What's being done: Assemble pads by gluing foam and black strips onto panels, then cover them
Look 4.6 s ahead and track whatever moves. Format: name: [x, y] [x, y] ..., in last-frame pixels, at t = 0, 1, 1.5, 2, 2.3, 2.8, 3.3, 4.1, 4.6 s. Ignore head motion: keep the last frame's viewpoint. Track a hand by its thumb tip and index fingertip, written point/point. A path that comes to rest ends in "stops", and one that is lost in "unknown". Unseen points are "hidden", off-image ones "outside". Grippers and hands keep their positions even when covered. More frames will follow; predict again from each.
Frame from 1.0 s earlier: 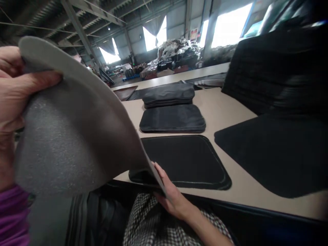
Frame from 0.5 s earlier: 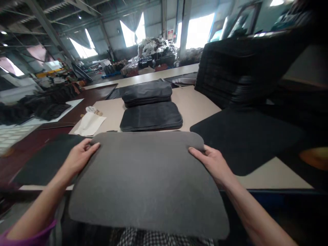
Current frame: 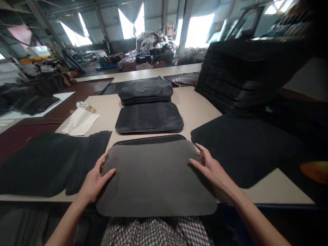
gray foam sheet: [155, 176] [158, 146] [159, 146] [152, 162] [152, 162] [151, 165] [150, 164] [149, 165] [148, 169]
left hand: [113, 168]/[107, 154] [88, 162]/[75, 138] [90, 155]/[90, 142] [102, 164]/[109, 157] [113, 169]/[110, 159] [112, 170]/[110, 161] [113, 171]/[112, 161] stops
right hand: [192, 159]/[194, 145] [228, 142]/[235, 135] [229, 142]/[223, 133] [199, 158]/[196, 154] [193, 159]/[192, 153] [193, 162]/[193, 155] [192, 164]/[190, 157] [192, 167]/[191, 159] [193, 171]/[186, 164]

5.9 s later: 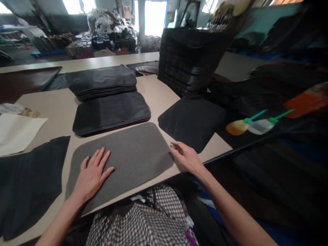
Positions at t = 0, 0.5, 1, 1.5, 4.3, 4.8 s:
amber glue bottle with green nozzle: [237, 127] [237, 127] [237, 127] [237, 127] [129, 149] [109, 141]
left hand: [112, 168]/[110, 152] [112, 167]/[110, 152] [111, 167]/[110, 152] [112, 167]/[110, 152] [121, 180]/[115, 161] [117, 178]/[112, 160]
right hand: [171, 148]/[170, 143] [171, 148]/[170, 141] [147, 169]/[142, 153] [132, 161]/[129, 144] [107, 160]/[109, 149] [82, 155]/[86, 141]

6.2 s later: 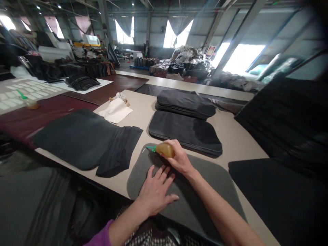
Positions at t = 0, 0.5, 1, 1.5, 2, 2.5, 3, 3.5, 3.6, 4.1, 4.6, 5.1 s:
amber glue bottle with green nozzle: [165, 150] [176, 151] [201, 161] [243, 177] [275, 191] [232, 174] [292, 198] [292, 207] [303, 215] [213, 213] [154, 191] [174, 208]
left hand: [180, 198]/[176, 174] [179, 197]/[176, 175] [176, 196]/[176, 176] [173, 194]/[176, 176] [172, 193]/[175, 176] unknown
right hand: [162, 154]/[163, 143] [174, 154]/[175, 143] [199, 164]/[200, 153] [241, 180]/[243, 167] [267, 191]/[279, 182] [226, 177]/[231, 164] [301, 198]/[300, 194] [280, 201]/[295, 196] [291, 208]/[306, 204] [216, 221]/[214, 195] [147, 197]/[154, 177] [169, 214]/[172, 191]

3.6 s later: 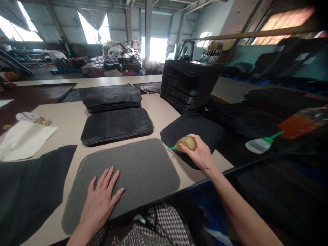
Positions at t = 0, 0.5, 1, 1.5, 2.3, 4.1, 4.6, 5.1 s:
amber glue bottle with green nozzle: [186, 144] [147, 177] [96, 197] [118, 196] [191, 178] hidden hidden hidden
left hand: [121, 189]/[120, 171] [85, 190]/[91, 176] [81, 197]/[91, 190] [83, 197]/[91, 190] [82, 199]/[90, 189] [12, 216]/[18, 205] [59, 177]/[66, 168] [49, 185]/[59, 173]
right hand: [180, 144]/[187, 137] [137, 190]/[138, 169] [67, 226]/[73, 196] [96, 221]/[96, 196] [187, 189]/[182, 169] unknown

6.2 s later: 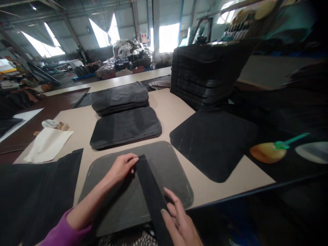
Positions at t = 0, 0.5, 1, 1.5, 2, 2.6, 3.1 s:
black fabric strip: [152, 193] [155, 178] [155, 178] [151, 179] [152, 181] [147, 183] [141, 173]
left hand: [139, 158]/[139, 163] [145, 146]/[145, 146] [146, 147]/[149, 147] [149, 154]/[149, 152] [149, 155]/[150, 151] [145, 154]/[145, 149] [70, 157]/[76, 150]
right hand: [163, 208]/[162, 190] [164, 196]/[162, 189] [163, 196]/[163, 192] [162, 200]/[164, 199] [165, 201]/[166, 201] [174, 213]/[164, 201] unknown

